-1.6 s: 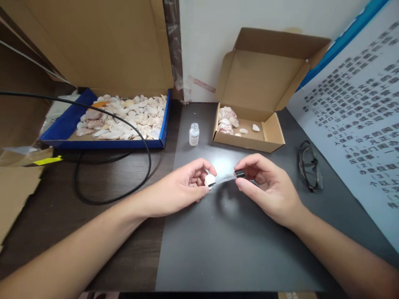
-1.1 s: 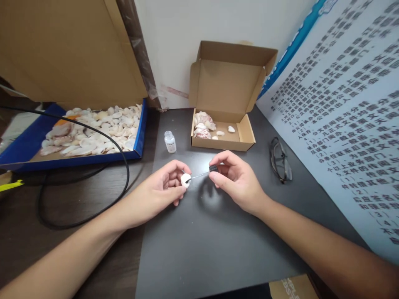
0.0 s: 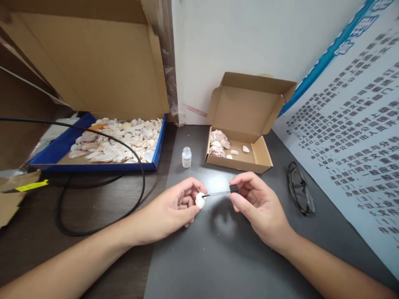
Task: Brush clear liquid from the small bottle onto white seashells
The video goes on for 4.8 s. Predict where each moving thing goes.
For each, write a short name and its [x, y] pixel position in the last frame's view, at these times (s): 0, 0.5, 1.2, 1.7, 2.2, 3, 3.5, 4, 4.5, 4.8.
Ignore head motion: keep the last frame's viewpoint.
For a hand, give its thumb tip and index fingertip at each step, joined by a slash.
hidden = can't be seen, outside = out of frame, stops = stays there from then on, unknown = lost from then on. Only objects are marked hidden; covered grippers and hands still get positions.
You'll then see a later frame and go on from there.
right hand: [228, 195]/[231, 189] [230, 200]/[232, 194] [229, 199]/[234, 196] [228, 199]/[231, 195] [227, 198]/[230, 196] [228, 199]/[231, 196] [226, 203]/[228, 197] [232, 198]/[231, 193] stops

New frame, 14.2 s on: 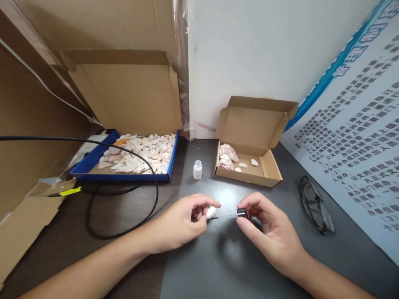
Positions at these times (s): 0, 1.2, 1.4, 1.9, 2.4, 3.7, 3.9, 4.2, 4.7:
black bottle cap with brush: [238, 213] [238, 208] [239, 208] [238, 208] [238, 208] [237, 207] [237, 207] stops

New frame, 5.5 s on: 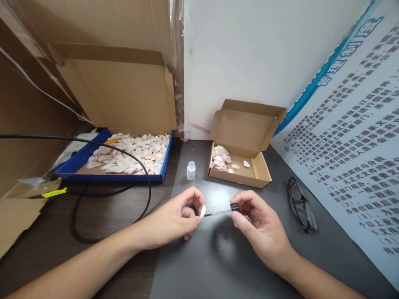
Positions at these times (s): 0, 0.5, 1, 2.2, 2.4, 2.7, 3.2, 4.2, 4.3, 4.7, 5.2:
left hand: [206, 221]/[202, 209] [205, 220]/[203, 209] [208, 221]/[203, 210] [208, 220]/[202, 209] [208, 220]/[202, 210] [211, 214]/[204, 208] [211, 211]/[205, 209] [211, 217]/[202, 212] [211, 215]/[203, 211] [211, 212]/[201, 208] [211, 216]/[202, 210]

